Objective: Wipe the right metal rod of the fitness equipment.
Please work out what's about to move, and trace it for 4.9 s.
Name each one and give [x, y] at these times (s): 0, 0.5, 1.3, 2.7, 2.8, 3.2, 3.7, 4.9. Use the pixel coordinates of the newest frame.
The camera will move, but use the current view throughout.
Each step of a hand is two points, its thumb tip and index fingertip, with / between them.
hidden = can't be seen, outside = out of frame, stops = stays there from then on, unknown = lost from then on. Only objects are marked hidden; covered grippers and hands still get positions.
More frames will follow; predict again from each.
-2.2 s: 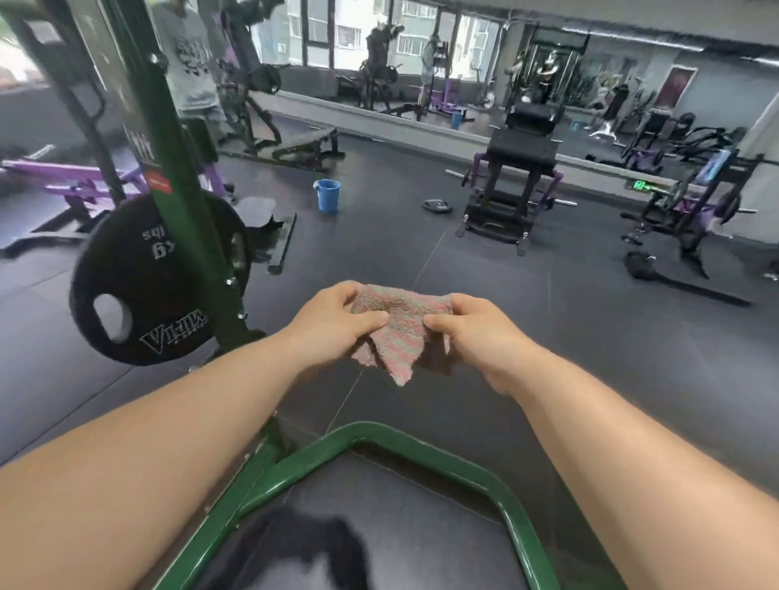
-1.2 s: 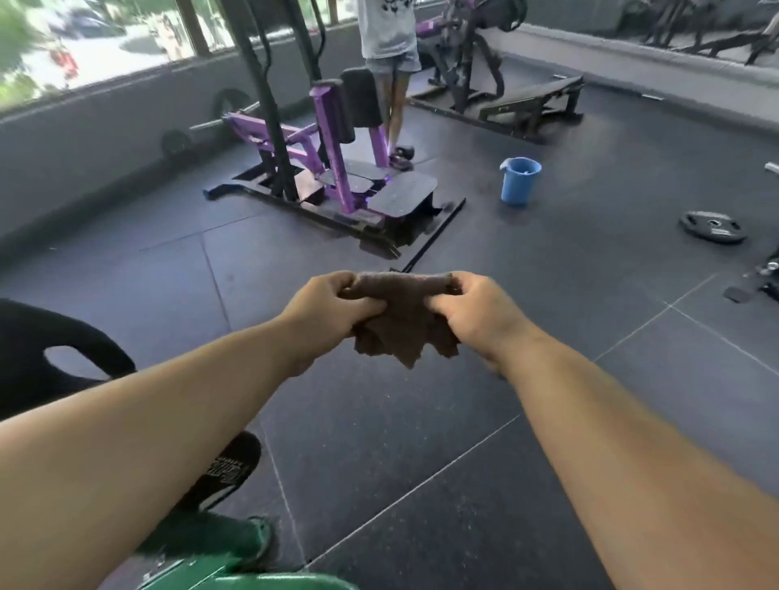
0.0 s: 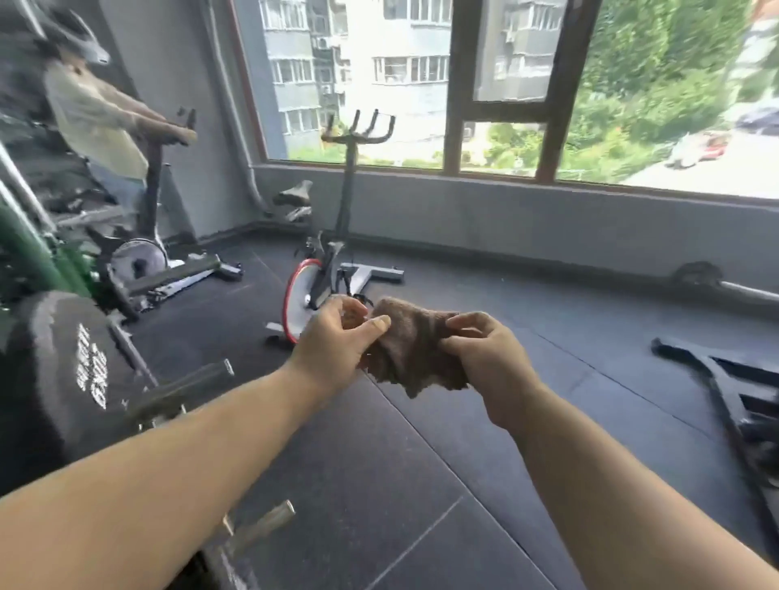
small pink and gray cloth: [415, 346] [253, 188] outside outside outside outside outside outside
left hand: [390, 318]/[370, 315] [231, 184]/[235, 177] outside outside outside outside outside outside
right hand: [444, 346]/[444, 332] [261, 182]/[261, 175] outside outside outside outside outside outside

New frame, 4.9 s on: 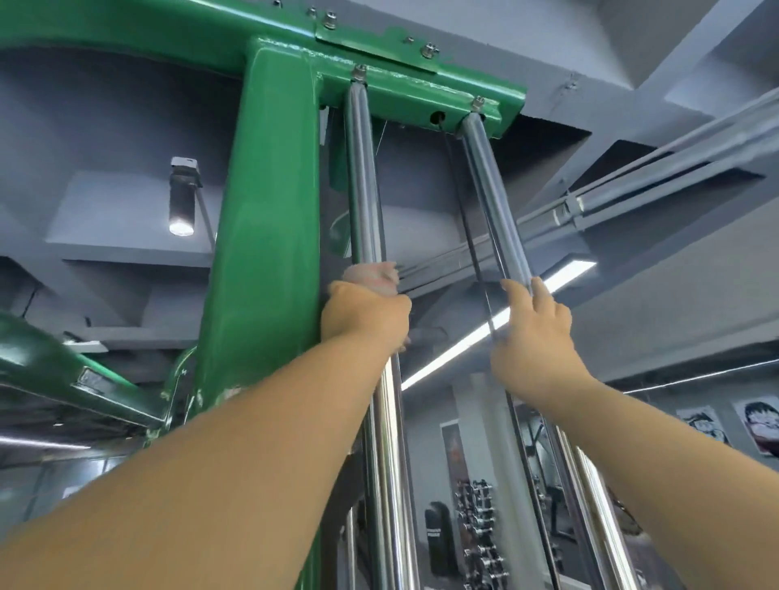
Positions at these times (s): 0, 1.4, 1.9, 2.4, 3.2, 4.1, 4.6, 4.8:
small pink and gray cloth: [375, 283] [381, 232] [366, 168] [376, 136] [369, 170] [374, 107] [362, 98] [338, 99]
left hand: [394, 305]/[354, 297] [385, 191]/[354, 179] [378, 157]/[370, 163] [381, 131]/[385, 128] [369, 143]/[376, 164] [319, 133]/[321, 114] [314, 136]/[323, 120] [300, 128]/[319, 108]
right hand: [510, 337]/[503, 278] [503, 253]/[516, 211] [484, 202]/[495, 182] [480, 203]/[497, 181] [416, 176]/[389, 179] [377, 113]/[365, 112] [366, 119]/[359, 90] [333, 97]/[322, 97]

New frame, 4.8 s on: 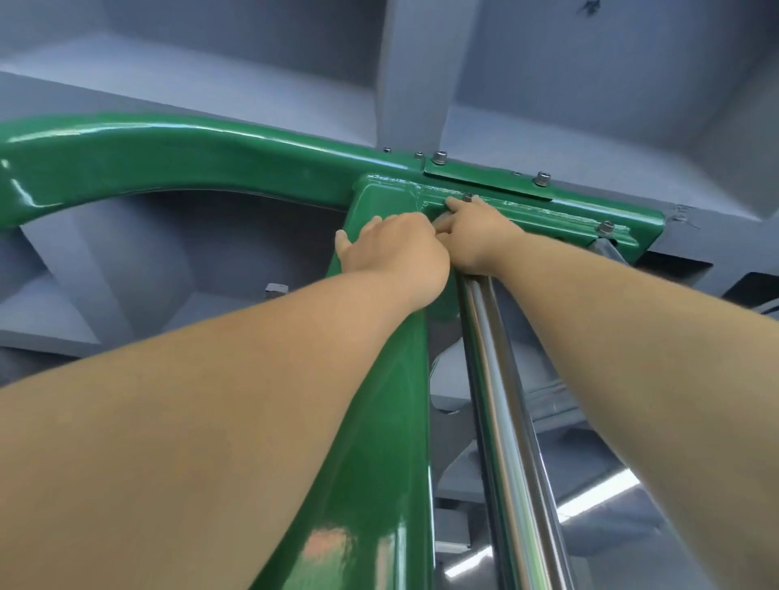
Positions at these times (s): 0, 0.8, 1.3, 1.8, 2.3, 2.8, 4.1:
small pink and gray cloth: [446, 224] [487, 388] [498, 455] [544, 482] [477, 525] [494, 438] hidden
left hand: [408, 250]/[429, 230] [368, 336]/[423, 320] [364, 373]/[427, 334] [455, 489]/[508, 395] [390, 433]/[403, 355] [391, 430]/[407, 358] unknown
right hand: [442, 221]/[426, 223] [513, 408]/[488, 360] [498, 487]/[451, 428] [558, 439]/[524, 431] [508, 458]/[477, 526] [500, 476]/[474, 399] unknown

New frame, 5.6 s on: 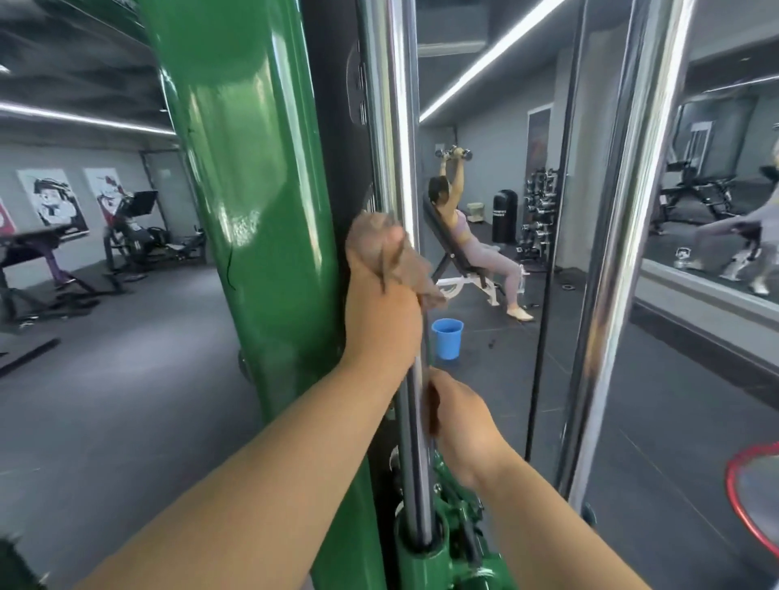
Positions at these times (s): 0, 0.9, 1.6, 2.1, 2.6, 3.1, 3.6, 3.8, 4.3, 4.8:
small pink and gray cloth: [392, 255] [399, 309] [413, 456] [427, 520] [420, 464] [424, 438] [412, 529] [401, 545] [416, 559] [440, 554]
left hand: [393, 257]/[370, 216] [409, 302]/[363, 276] [424, 441]/[387, 402] [416, 527]/[403, 471] [383, 488]/[391, 452] [362, 530]/[379, 517] [364, 553]/[378, 551] [351, 573]/[362, 570] [372, 589]/[392, 533] [411, 542]/[393, 506]
right hand: [419, 372]/[406, 396] [436, 394]/[400, 396] [458, 471]/[441, 466] [469, 529]/[444, 525] [437, 445]/[426, 418] [444, 422]/[413, 418] [410, 539]/[420, 512] [389, 532]/[410, 546] [426, 550]/[435, 540] [461, 554]/[440, 512]

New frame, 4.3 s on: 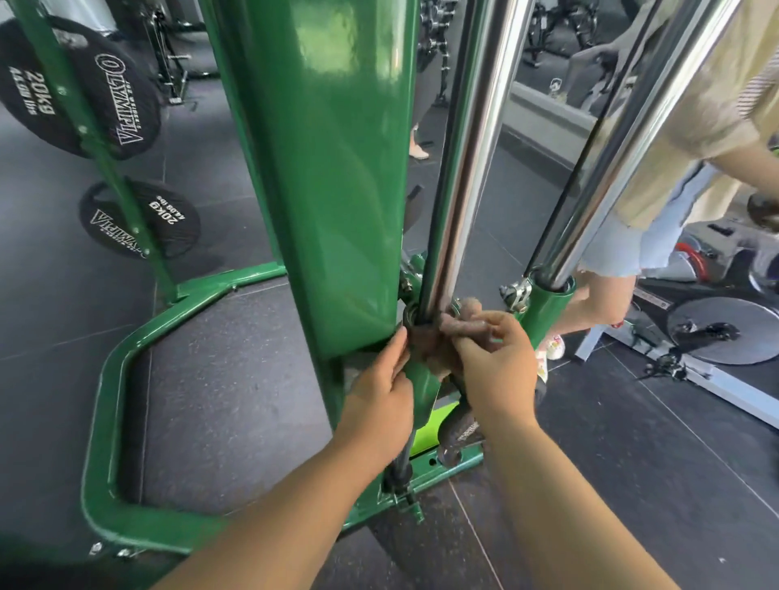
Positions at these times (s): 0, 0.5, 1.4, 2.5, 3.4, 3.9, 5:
small pink and gray cloth: [446, 338] [455, 333] [451, 354] [438, 326] [448, 369] [436, 381] [435, 358]
left hand: [400, 376]/[409, 325] [431, 328]/[397, 305] [418, 331]/[399, 314] [364, 385]/[390, 369] [413, 397]/[401, 345] [396, 404]/[403, 360] [387, 392]/[397, 374]
right hand: [454, 328]/[464, 317] [475, 328]/[450, 299] [472, 380]/[451, 327] [411, 346]/[407, 325] [449, 381]/[449, 348] [437, 405]/[437, 381] [423, 376]/[418, 357]

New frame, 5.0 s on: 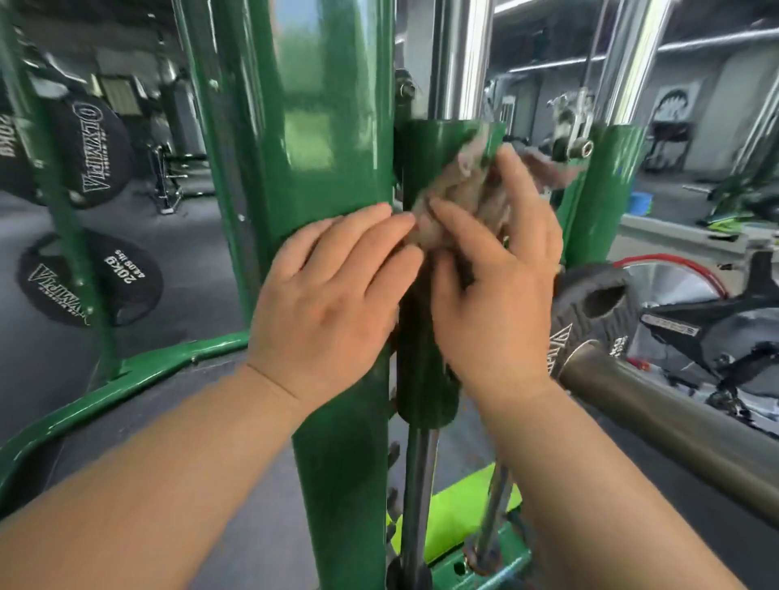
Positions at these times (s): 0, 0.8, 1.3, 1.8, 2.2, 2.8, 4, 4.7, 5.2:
small pink and gray cloth: [469, 197] [419, 337] [444, 332] [430, 377] [429, 418] [455, 437] [454, 439] [429, 461] [432, 430]
left hand: [387, 258]/[403, 245] [345, 284]/[368, 253] [354, 311]/[374, 282] [358, 371]/[384, 333] [360, 383]/[382, 342] [362, 410]/[386, 369] [404, 504]/[421, 454] [400, 470]/[399, 453] [419, 453]/[393, 409]
right hand: [450, 246]/[438, 206] [426, 365]/[384, 325] [403, 370]/[440, 309] [408, 391]/[463, 354] [408, 442]/[448, 394] [460, 417]/[437, 450] [457, 449]/[442, 449] [457, 458]/[455, 446] [444, 428]/[460, 401]

